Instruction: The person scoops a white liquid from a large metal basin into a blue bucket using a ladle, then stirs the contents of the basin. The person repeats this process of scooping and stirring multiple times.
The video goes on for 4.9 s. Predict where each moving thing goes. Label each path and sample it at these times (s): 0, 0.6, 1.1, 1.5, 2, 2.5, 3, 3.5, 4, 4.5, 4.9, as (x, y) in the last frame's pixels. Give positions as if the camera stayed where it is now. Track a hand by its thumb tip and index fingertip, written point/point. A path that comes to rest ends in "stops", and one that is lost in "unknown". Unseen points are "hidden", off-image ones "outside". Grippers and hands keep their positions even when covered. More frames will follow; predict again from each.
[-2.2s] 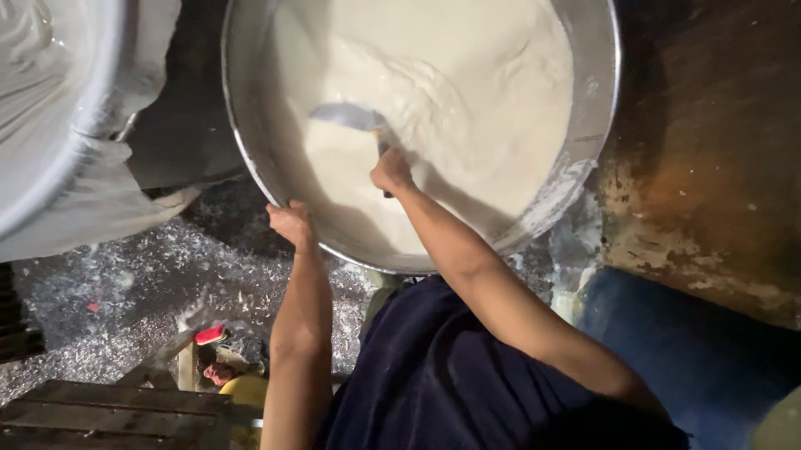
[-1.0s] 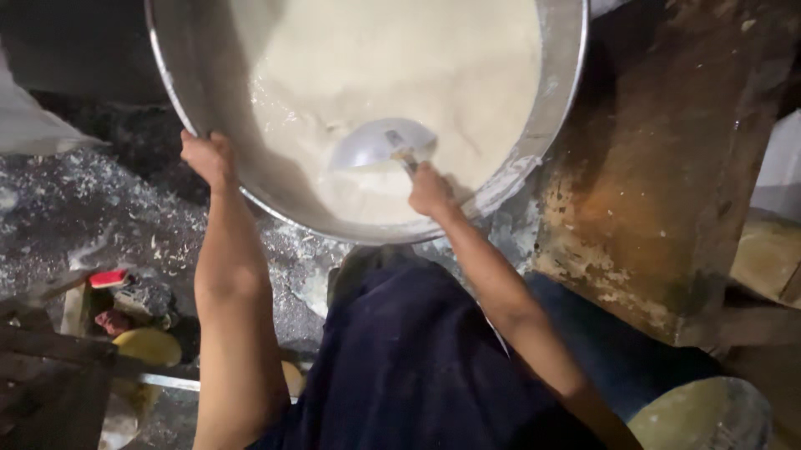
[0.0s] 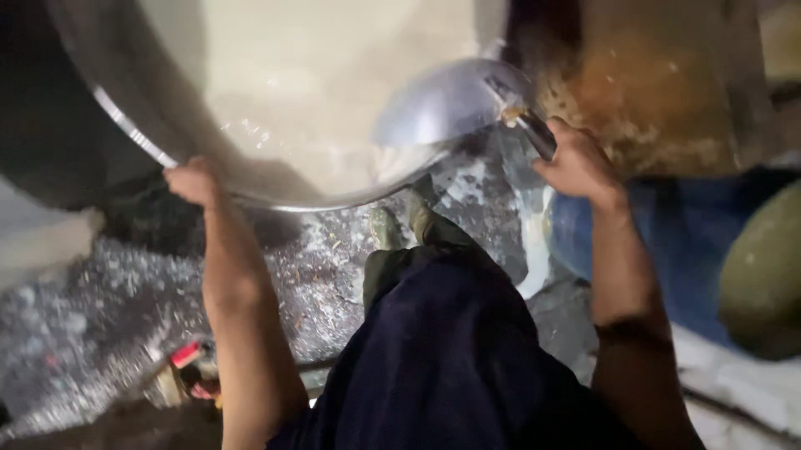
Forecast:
large metal ladle with dark handle: (453, 104) (758, 216) (728, 332) (670, 294) (715, 299) (675, 208) (473, 83) (358, 54) (355, 56) outside outside
left hand: (187, 159)/(176, 165) (284, 228)/(276, 244) (394, 247)/(378, 259) (478, 221)/(462, 208) (457, 251)/(442, 243) (397, 261)/(403, 270) (281, 250)/(267, 254) (298, 214)/(266, 212) (296, 208)/(264, 206) (291, 204)/(261, 215) (305, 230)/(302, 241)
right hand: (537, 161)/(546, 136) (692, 232)/(688, 226) (675, 317)/(667, 326) (629, 310)/(620, 312) (683, 363)/(673, 357) (685, 300)/(685, 300) (513, 163)/(511, 164) (398, 112)/(400, 114) (398, 107)/(402, 109) (512, 78)/(522, 63) (729, 158)/(738, 159)

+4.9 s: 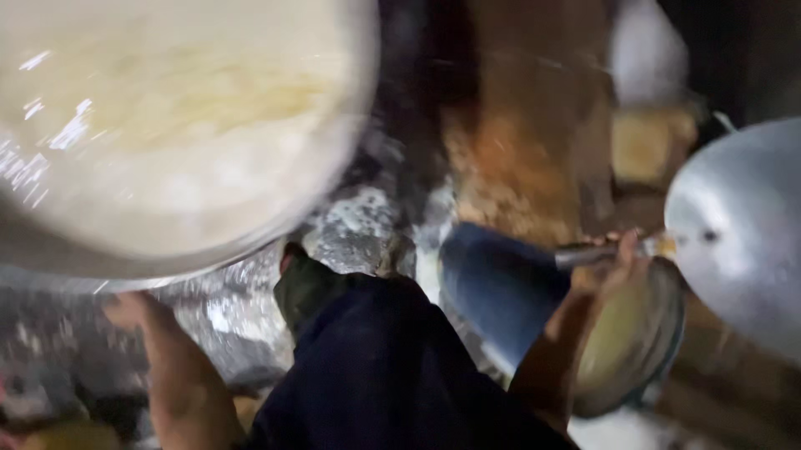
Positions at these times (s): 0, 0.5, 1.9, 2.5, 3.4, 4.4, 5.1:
large metal ladle with dark handle: (738, 238) (635, 340) (532, 268) (202, 101) (107, 56) (670, 306) (502, 350)
left hand: (104, 283)/(106, 294) (274, 273)/(248, 271) (199, 332)/(204, 330) (16, 316)/outside (33, 279)/outside unknown
right hand: (616, 226)/(624, 227) (574, 344)/(576, 356) (528, 362)/(529, 366) (285, 201)/(289, 204) (179, 132)/(185, 138) (579, 280)/(574, 283) (462, 360)/(459, 362)

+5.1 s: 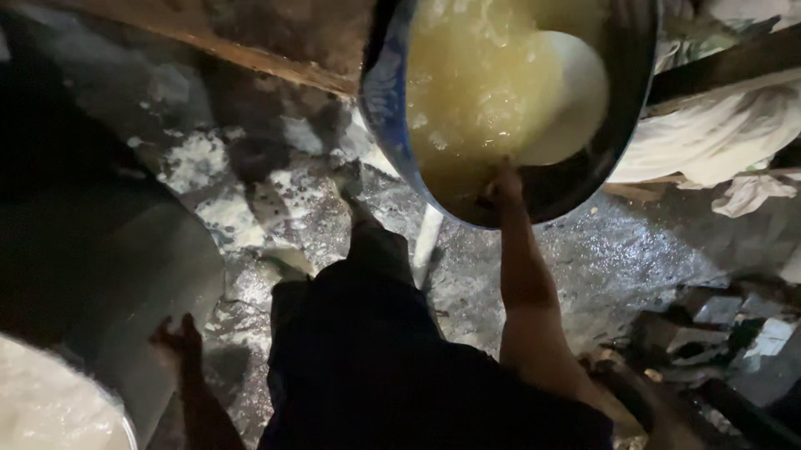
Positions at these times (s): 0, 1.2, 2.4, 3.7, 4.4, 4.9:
large metal ladle with dark handle: (541, 100) (323, 37) outside outside outside outside
left hand: (190, 304)/(169, 309) (140, 336)/(139, 331) (18, 356)/outside (23, 386)/(5, 406) outside outside
right hand: (490, 157)/(492, 161) (425, 172)/(433, 168) outside outside outside outside

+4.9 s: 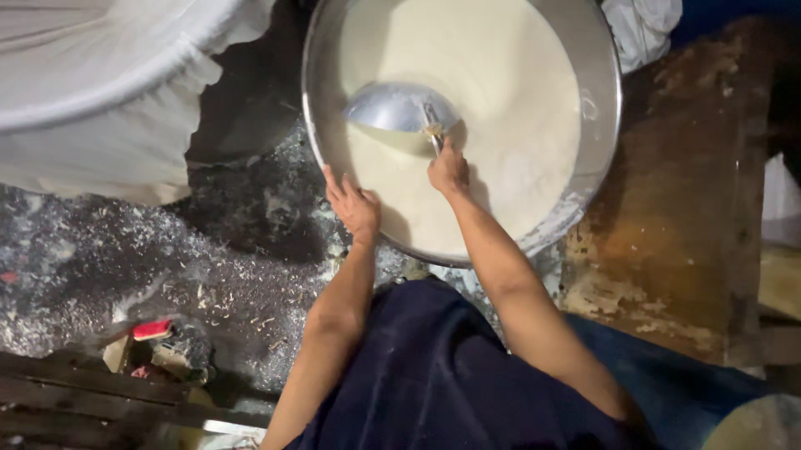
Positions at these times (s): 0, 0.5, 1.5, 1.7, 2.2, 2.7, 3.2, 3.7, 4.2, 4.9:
large metal ladle with dark handle: (400, 110) (444, 165) (552, 189) (571, 172) (562, 81) (548, 116) (550, 158) (547, 182) (530, 167) (479, 121)
left hand: (361, 192)/(346, 175) (358, 194)/(347, 181) (359, 197)/(349, 184) (361, 196)/(349, 183) (359, 197)/(349, 181) (356, 195)/(350, 179) (366, 191)/(356, 178) (374, 194)/(366, 178) stops
right hand: (437, 161)/(447, 143) (479, 204)/(482, 192) (599, 211)/(598, 202) (624, 197)/(623, 184) (577, 140)/(599, 123) (534, 167)/(551, 167) (521, 196)/(533, 195) (509, 206)/(513, 206) (497, 197)/(498, 197) (466, 168)/(478, 166)

